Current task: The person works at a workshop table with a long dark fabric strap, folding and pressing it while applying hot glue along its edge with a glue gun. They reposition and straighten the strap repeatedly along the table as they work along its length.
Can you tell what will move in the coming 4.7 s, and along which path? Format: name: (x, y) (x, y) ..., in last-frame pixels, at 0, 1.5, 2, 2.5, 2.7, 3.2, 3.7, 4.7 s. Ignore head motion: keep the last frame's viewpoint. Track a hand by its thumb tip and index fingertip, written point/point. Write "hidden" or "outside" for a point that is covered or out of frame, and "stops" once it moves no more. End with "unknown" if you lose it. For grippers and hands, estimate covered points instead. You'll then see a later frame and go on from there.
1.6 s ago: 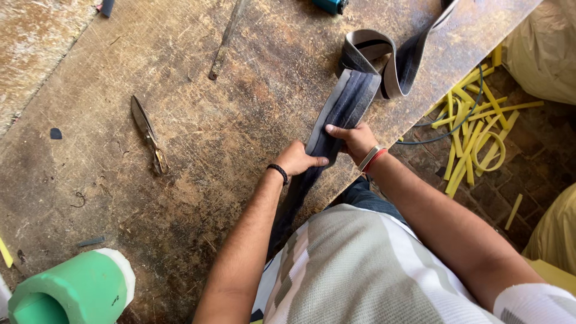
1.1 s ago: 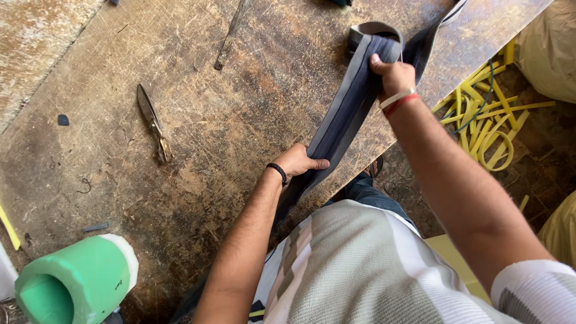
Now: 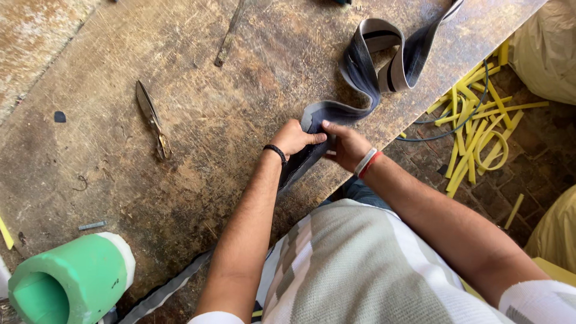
long dark fabric strap: (328, 115) (323, 119) (326, 122) (317, 131) (317, 144) (299, 149) (306, 157) (290, 167)
left hand: (324, 139)/(317, 137) (304, 168)/(289, 164) (299, 166)/(299, 163) (292, 193)/(283, 183) (288, 206)/(272, 195) (278, 216)/(275, 205) (276, 222)/(269, 213) (264, 225)/(258, 214)
right hand: (325, 124)/(319, 131) (352, 73)/(346, 80) (310, 145)/(309, 147) (315, 134)/(315, 135) (321, 134)/(325, 136) (280, 190)/(282, 186) (322, 144)/(316, 147) (286, 174)/(287, 174)

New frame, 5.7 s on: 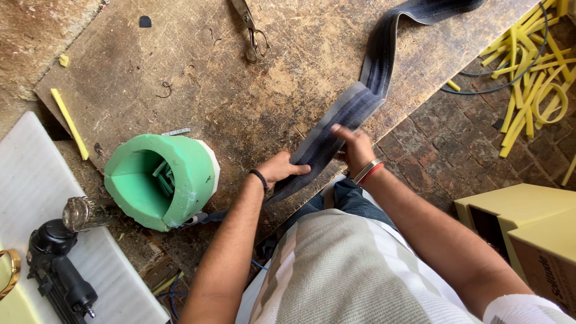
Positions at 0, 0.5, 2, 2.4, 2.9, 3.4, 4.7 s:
long dark fabric strap: (360, 101) (355, 85) outside outside (425, 34) (397, 61) (361, 61)
left hand: (309, 170)/(307, 168) (289, 157)/(295, 165) (299, 110)/(296, 113) (309, 118)/(301, 123) (341, 118)/(328, 116) (379, 96)/(361, 89) (295, 169)/(279, 168)
right hand: (335, 127)/(331, 131) (366, 84)/(365, 88) outside outside unknown

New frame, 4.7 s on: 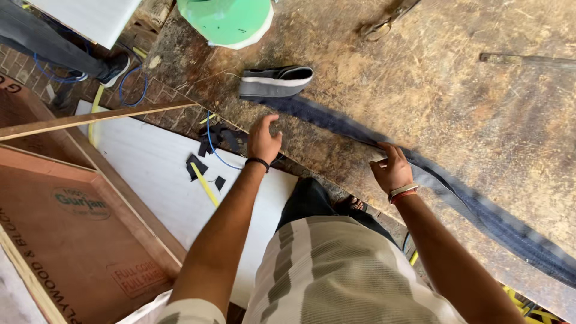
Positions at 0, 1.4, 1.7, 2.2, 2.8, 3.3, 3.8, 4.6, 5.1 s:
long dark fabric strap: (400, 157) (368, 164) (361, 164) (350, 157) (339, 145) (351, 160) (397, 163) (439, 219) (396, 202)
left hand: (280, 132)/(275, 116) (182, 85)/(175, 77) (197, 46)/(192, 41) (225, 46)/(220, 53) (189, 52)/(195, 57) (257, 102)/(250, 79) (405, 209)/(419, 202) (430, 216)/(437, 212) (425, 234)/(435, 230)
right hand: (370, 161)/(378, 140) (408, 184)/(428, 175) (394, 190)/(408, 181) (377, 181)/(392, 166) (297, 151)/(314, 126) (332, 162)/(352, 150) (403, 265)/(412, 265) (503, 272)/(503, 281) (561, 255)/outside

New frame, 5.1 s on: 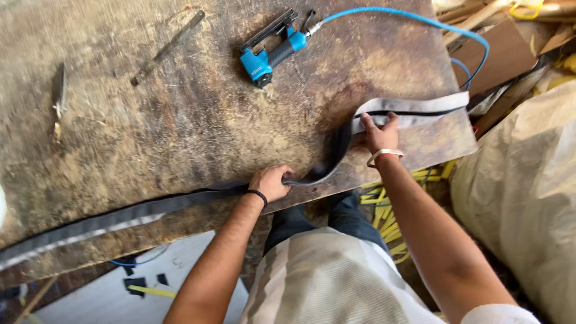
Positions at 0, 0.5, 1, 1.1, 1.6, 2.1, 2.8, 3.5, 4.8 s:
long dark fabric strap: (239, 189) (238, 173) (231, 169) (231, 168) (234, 154) (204, 159) (159, 188) (151, 203) (147, 206)
left hand: (285, 185)/(290, 175) (302, 166)/(298, 147) (290, 187)/(275, 161) (292, 185)/(278, 163) (228, 196)/(215, 189) (183, 242)/(173, 236) (133, 193)/(123, 189) (92, 232)/(75, 218) outside
right hand: (362, 116)/(384, 110) (445, 93)/(439, 87) (388, 106)/(376, 96) (342, 125)/(327, 118) (251, 161)/(239, 137) (186, 192)/(168, 163) (140, 223)/(116, 207) (139, 225)/(133, 200) (95, 250)/(96, 221)

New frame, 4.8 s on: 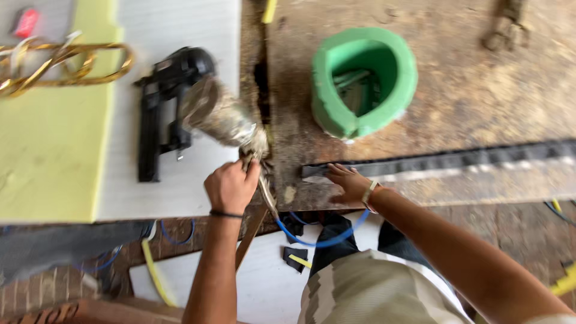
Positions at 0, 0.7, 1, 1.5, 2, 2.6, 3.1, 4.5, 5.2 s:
long dark fabric strap: (450, 162) (566, 151) (566, 151) outside (534, 159) (517, 161) (510, 163) (546, 168) (535, 166)
metal glue spray gun with canister: (229, 124) (526, 110) outside outside outside outside outside outside outside
left hand: (255, 159)/(245, 173) (484, 181)/(466, 170) (518, 204)/(511, 185) (539, 174)/(529, 162) (556, 180)/(557, 167) (535, 176)/(538, 165) (533, 173)/(535, 163) outside outside
right hand: (329, 201)/(325, 171) (460, 165)/(492, 137) outside outside outside outside outside outside outside

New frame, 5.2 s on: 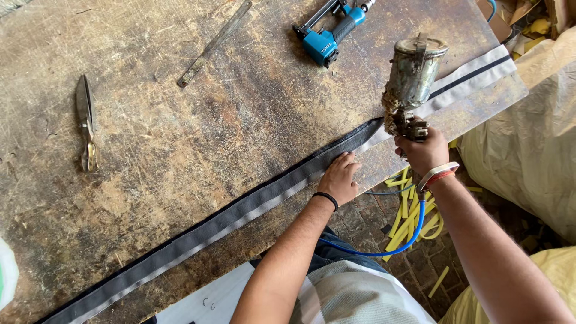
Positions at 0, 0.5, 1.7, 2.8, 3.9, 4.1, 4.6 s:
long dark fabric strap: (284, 187) (267, 192) (254, 188) (244, 190) (242, 189) (239, 191) (231, 196)
metal glue spray gun with canister: (411, 87) (377, 102) (302, 119) (259, 130) (247, 131) (222, 140) (190, 154)
left hand: (350, 182)/(357, 164) (312, 184)/(311, 165) (252, 216)/(229, 198) (234, 223)/(201, 209) (225, 226)/(200, 210) (224, 226)/(197, 211) (203, 237)/(170, 226)
right hand: (397, 141)/(402, 131) (373, 152)/(374, 144) (318, 166)/(317, 152) (285, 180)/(283, 152) (277, 180)/(274, 154) (258, 189)/(254, 163) (233, 197)/(224, 176)

